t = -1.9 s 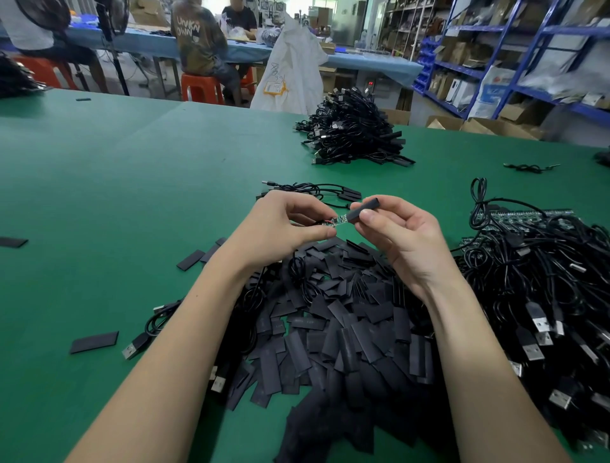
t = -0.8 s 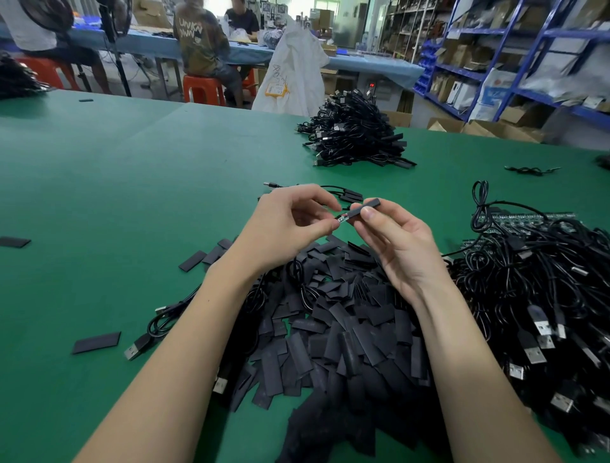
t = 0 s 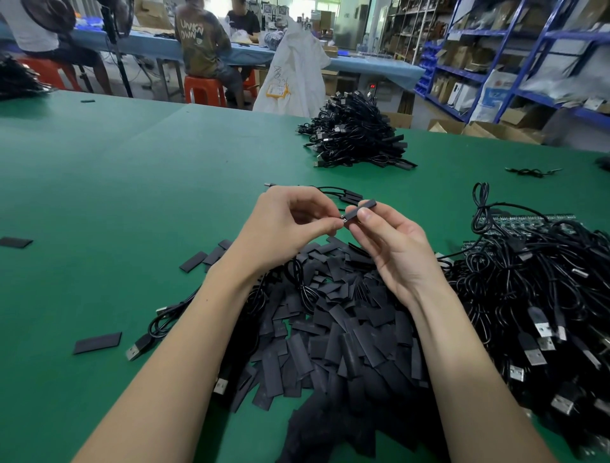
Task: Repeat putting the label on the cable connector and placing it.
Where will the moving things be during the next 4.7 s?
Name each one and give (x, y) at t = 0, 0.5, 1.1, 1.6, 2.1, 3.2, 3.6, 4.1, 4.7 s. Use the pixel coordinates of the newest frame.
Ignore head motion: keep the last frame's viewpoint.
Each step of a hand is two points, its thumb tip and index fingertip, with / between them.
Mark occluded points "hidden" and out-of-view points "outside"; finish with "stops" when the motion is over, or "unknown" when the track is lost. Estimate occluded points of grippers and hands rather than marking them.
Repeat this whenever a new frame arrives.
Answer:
black USB cable with small circuit board: (297, 274) (297, 273) (299, 274) (299, 274) (299, 275) (299, 272) (312, 274) (301, 209) (317, 215)
flat black sleeve label: (359, 210) (361, 210) (360, 213) (362, 212) (360, 213) (350, 205) (361, 205) (378, 167) (354, 209)
left hand: (340, 225)/(337, 222) (340, 223)/(338, 221) (339, 225)/(337, 223) (340, 224)/(338, 223) (336, 227)/(338, 222) (333, 222)/(330, 216) (328, 228)/(329, 232) (341, 159)/(341, 164) (329, 204)/(334, 208)
right hand: (363, 213)/(358, 205) (363, 212)/(358, 205) (362, 216)/(356, 206) (359, 217)/(355, 206) (357, 216)/(353, 208) (349, 205)/(356, 189) (361, 202)/(378, 181) (398, 203)/(391, 203) (373, 214)/(365, 214)

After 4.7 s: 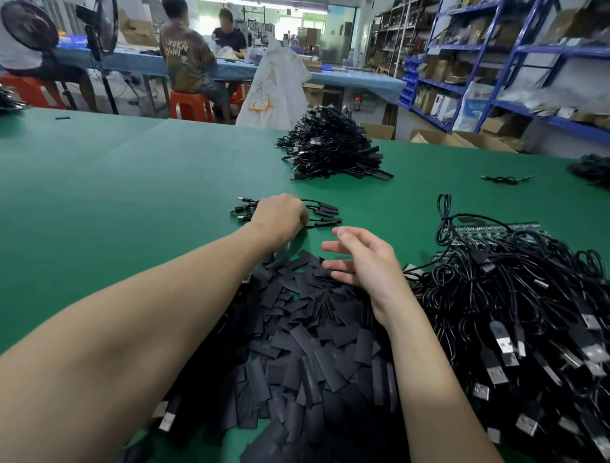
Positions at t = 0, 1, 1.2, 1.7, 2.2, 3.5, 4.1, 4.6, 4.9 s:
black USB cable with small circuit board: (289, 229) (265, 235) (265, 235) (265, 235) (265, 235) (265, 235) (265, 235) hidden hidden
green circuit board strip with attached cables: (224, 329) (224, 329) (224, 329) (191, 318) (201, 319) (187, 326) (178, 336) stops
black USB cable with small circuit board: hidden hidden hidden (217, 334) (232, 327) (233, 325) (237, 315) (229, 323) (227, 324)
left hand: (301, 218)/(307, 221) (259, 229)/(262, 240) (253, 223)/(260, 230) (260, 214)/(245, 213) (275, 258)/(277, 249) (270, 250)/(272, 242) (267, 213)/(266, 215) (271, 239)/(268, 234) (272, 236)/(269, 234)
right hand: (339, 228)/(332, 228) (281, 248)/(279, 257) (254, 255)/(252, 261) (259, 254)/(261, 238) (277, 263)/(283, 253) (268, 256)/(270, 247) (289, 233)/(296, 228) (277, 275)/(273, 263) (249, 320)/(255, 305)

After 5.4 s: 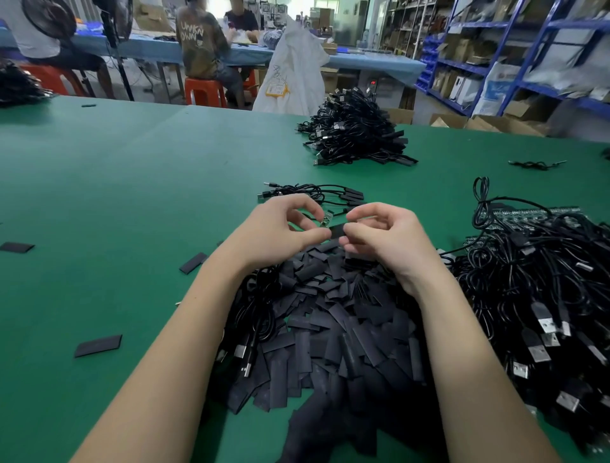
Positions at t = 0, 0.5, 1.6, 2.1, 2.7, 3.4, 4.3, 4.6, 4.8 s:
black USB cable with small circuit board: (265, 304) (263, 305) (264, 306) (264, 305) (264, 306) (265, 303) (265, 303) (271, 299) (275, 296)
flat black sleeve label: (337, 231) (329, 225) (348, 220) (349, 215) (360, 206) (356, 206) (347, 212) stops
left hand: (330, 229)/(324, 222) (327, 238)/(325, 229) (323, 237)/(312, 220) (329, 240)/(317, 228) (330, 240)/(327, 227) (332, 241)/(336, 229) (330, 238)/(332, 226) (332, 231)/(323, 225) (336, 227)/(328, 219)
right hand: (345, 230)/(346, 222) (324, 235)/(330, 219) (339, 228)/(350, 225) (336, 226)/(342, 216) (348, 211)/(350, 205) (350, 210)/(349, 202) (342, 215)/(341, 209) (341, 212)/(345, 209) (339, 208)/(338, 208)

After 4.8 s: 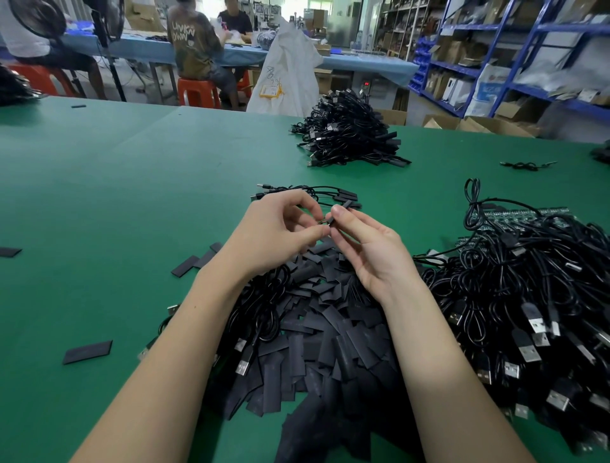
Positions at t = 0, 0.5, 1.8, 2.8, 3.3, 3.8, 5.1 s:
green circuit board strip with attached cables: (244, 310) (244, 310) (244, 310) (244, 310) (244, 310) (244, 310) (236, 298)
black USB cable with small circuit board: (269, 299) (275, 295) (278, 294) (282, 294) (299, 279) (299, 184) (299, 193)
flat black sleeve label: (340, 211) (340, 210) (337, 210) (335, 207) (368, 191) (358, 179) (353, 206)
left hand: (329, 230)/(321, 222) (327, 230)/(327, 220) (327, 225)/(322, 226) (323, 241)/(317, 237) (330, 230)/(326, 239) (328, 165)/(330, 173) (270, 226)/(270, 231)
right hand: (333, 210)/(332, 210) (335, 206)/(333, 207) (332, 205)/(335, 194) (327, 205)/(345, 180) (376, 185)/(364, 188) (401, 197)/(378, 203) (312, 233)/(303, 233)

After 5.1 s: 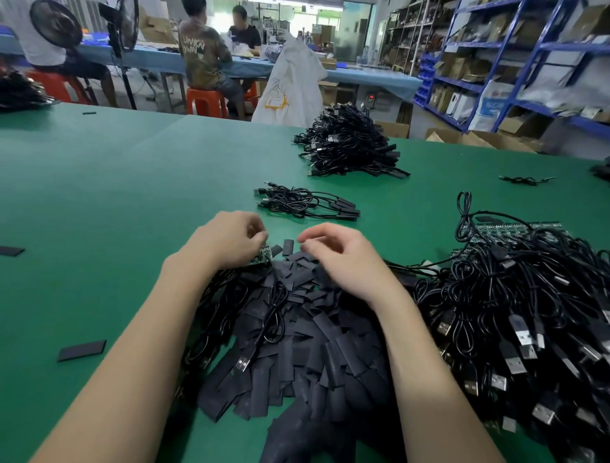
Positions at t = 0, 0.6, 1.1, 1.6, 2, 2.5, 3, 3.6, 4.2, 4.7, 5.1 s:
green circuit board strip with attached cables: (227, 301) (235, 285) (249, 279) (254, 284) (252, 287) (241, 293) (240, 313) stops
black USB cable with small circuit board: (274, 310) (301, 278) (314, 284) (318, 289) (319, 289) (317, 281) (305, 286) (298, 281) (301, 280) (304, 283) (309, 286)
flat black sleeve label: hidden hidden hidden hidden hidden hidden hidden hidden (329, 260) (336, 242) (344, 213)
left hand: (266, 232)/(266, 238) (281, 218)/(272, 223) (298, 237)/(297, 223) (312, 242)/(316, 239) (309, 241)/(319, 236) (303, 230)/(292, 228) (331, 234)/(325, 229) (307, 222)/(303, 216) (312, 221)/(310, 218) (317, 221)/(317, 215) (328, 221)/(329, 218)
right hand: (306, 240)/(297, 240) (297, 254)/(303, 243) (309, 218)/(305, 217) (306, 227)/(306, 227) (314, 228)/(309, 225) (334, 209)/(333, 209) (335, 211)/(333, 216) (315, 310)/(316, 298) (331, 241)/(330, 250) (342, 237)/(339, 236) (333, 227)/(344, 218)

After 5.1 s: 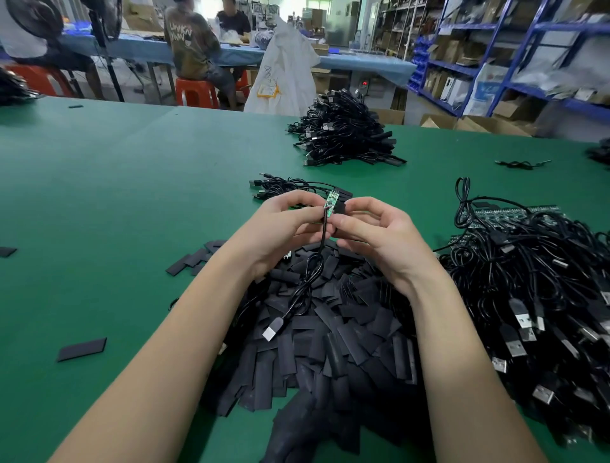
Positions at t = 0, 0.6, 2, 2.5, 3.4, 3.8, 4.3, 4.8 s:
black USB cable with small circuit board: (309, 277) (316, 280) (303, 293) (297, 291) (300, 269) (300, 268) (300, 265) (303, 264)
flat black sleeve label: (342, 202) (373, 194) (360, 215) (347, 214) (351, 205) stops
left hand: (326, 211)/(327, 208) (338, 222)/(339, 218) (328, 238)/(335, 235) (326, 217)/(331, 220) (337, 220)/(334, 215) (339, 218)/(331, 214) (335, 216)/(330, 214) (330, 216)/(329, 212)
right hand: (331, 217)/(342, 208) (373, 195)/(377, 185) (359, 219)/(360, 205) (346, 216)/(350, 205) (352, 203)/(348, 201) (348, 202)/(345, 200) (345, 203)/(339, 202) (349, 198)/(355, 186)

